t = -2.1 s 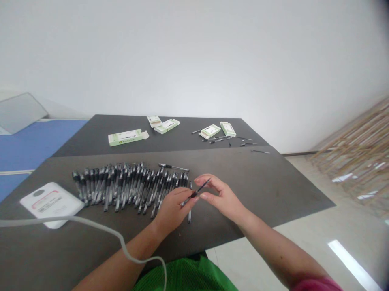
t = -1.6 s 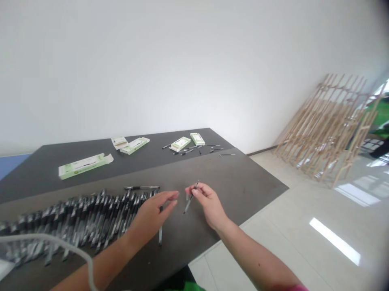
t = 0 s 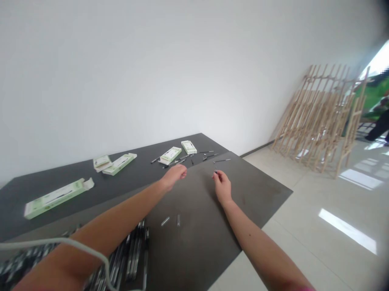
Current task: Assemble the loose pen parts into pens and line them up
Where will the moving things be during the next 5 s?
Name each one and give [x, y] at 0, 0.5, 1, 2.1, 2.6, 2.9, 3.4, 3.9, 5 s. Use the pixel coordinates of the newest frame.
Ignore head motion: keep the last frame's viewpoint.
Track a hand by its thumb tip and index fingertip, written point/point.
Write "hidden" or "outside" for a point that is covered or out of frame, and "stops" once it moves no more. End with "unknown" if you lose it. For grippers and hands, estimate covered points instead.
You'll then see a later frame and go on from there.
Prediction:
black gel pen: [216, 173] [184, 227] [184, 240] [180, 266] [178, 259] [178, 265] [178, 270] [197, 239] [214, 173]
silver pen tip cone: [185, 170] [175, 215] [172, 232] [173, 230] [170, 232] [170, 232] [170, 234] [194, 212] [215, 162]
left hand: [187, 169]/[188, 173] [170, 211]/[170, 208] [170, 226]/[172, 226] [173, 232]/[182, 233] [171, 235]/[180, 236] [170, 234]/[178, 235] [170, 234]/[177, 236] [176, 206]/[179, 198] [175, 166]/[176, 164]
right hand: [215, 173]/[214, 173] [181, 231]/[176, 234] [176, 238]/[171, 234] [172, 249]/[174, 251] [168, 253]/[171, 251] [172, 249]/[168, 248] [172, 251]/[169, 254] [197, 226]/[191, 228] [214, 167]/[212, 168]

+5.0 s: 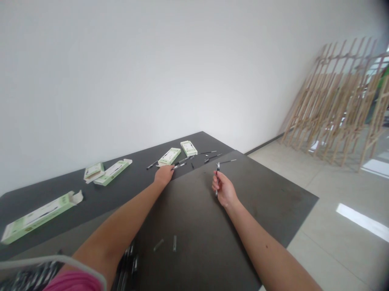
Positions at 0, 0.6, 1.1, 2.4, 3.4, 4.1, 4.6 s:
black gel pen: [217, 179] [218, 178] [222, 180] [222, 175] [181, 265] [174, 272] [173, 235]
silver pen tip cone: [218, 166] [224, 165] [232, 166] [229, 164] outside hidden hidden
pen cap with black clip: hidden hidden hidden [184, 157] [149, 251] [160, 260] [170, 222]
left hand: [173, 171]/[175, 168] [183, 161]/[184, 156] [207, 153]/[208, 152] [187, 159]/[188, 158] outside outside outside
right hand: [217, 172]/[214, 173] [222, 171]/[219, 172] [229, 171]/[226, 172] [226, 170]/[223, 171] outside outside outside/[144, 285]

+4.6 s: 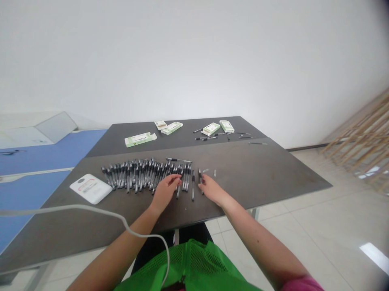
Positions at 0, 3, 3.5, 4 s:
black gel pen: [201, 180] [192, 181] stops
thin black ink refill: hidden [245, 126] [243, 134] [243, 131]
right hand: [199, 185]/[197, 181] [247, 133]/[249, 130] [245, 138]/[246, 135] [244, 136]/[246, 136]

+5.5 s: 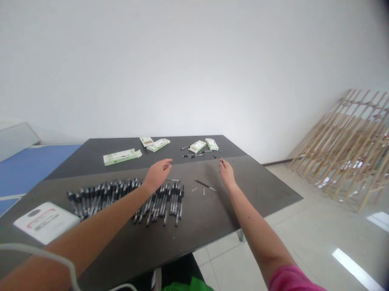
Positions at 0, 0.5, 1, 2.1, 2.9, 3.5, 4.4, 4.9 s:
black-grip pen barrel: [188, 156] [187, 157] [186, 157] [196, 196] [204, 213] [193, 197] stops
thin black ink refill: [221, 161] [227, 163] hidden [231, 202] [216, 215] hidden hidden hidden
silver pen tip cone: [236, 161] [236, 161] [236, 161] [236, 161] [236, 161] hidden hidden [208, 169]
left hand: [170, 167]/[172, 162] [195, 156]/[194, 154] [199, 158]/[197, 156] [177, 194]/[178, 194] [199, 213]/[202, 211] [196, 203]/[200, 207] [191, 200]/[195, 202] [192, 200]/[197, 202]

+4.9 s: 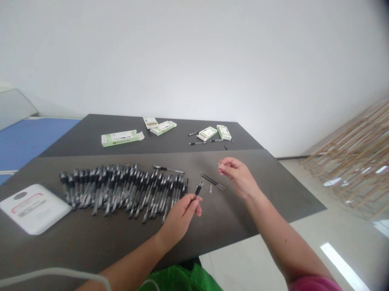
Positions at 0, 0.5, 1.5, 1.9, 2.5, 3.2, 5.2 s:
silver pen tip cone: [220, 165] [210, 182] [211, 189] [211, 189] [210, 187] [207, 185] hidden
left hand: [197, 201]/[202, 203] [200, 204]/[205, 207] stops
right hand: [219, 164]/[219, 163] [210, 185]/[212, 182] [208, 190]/[210, 193] [210, 190]/[211, 195] [208, 189]/[205, 189] [203, 187]/[200, 191] [215, 146]/[214, 145]

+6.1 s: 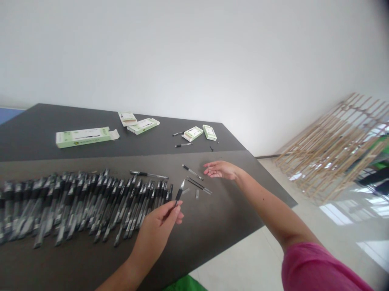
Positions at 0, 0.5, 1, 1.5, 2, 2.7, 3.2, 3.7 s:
black-grip pen barrel: [177, 200] [177, 199] [177, 198] [177, 197] [179, 199] [182, 212] [179, 218] [177, 217]
silver pen tip cone: [183, 184] [183, 183] [182, 183] [182, 183] [185, 185] [185, 202] [183, 199] [182, 199]
small black pen clip: [211, 149] [211, 149] [211, 149] [211, 149] [210, 148] [221, 176] [215, 190] [229, 188]
left hand: [178, 208]/[181, 204] [179, 208]/[182, 203] [179, 208]/[181, 203] [178, 207]/[181, 203] [180, 207]/[184, 207] [184, 224]/[180, 228] [185, 210]/[176, 208] [205, 176]/[208, 174]
right hand: [208, 170]/[205, 168] [206, 180]/[206, 177] [206, 180]/[204, 177] [213, 161]/[211, 161] [208, 146]/[210, 143] [222, 180]/[219, 176] [215, 193]/[212, 187] [228, 190]/[225, 185]

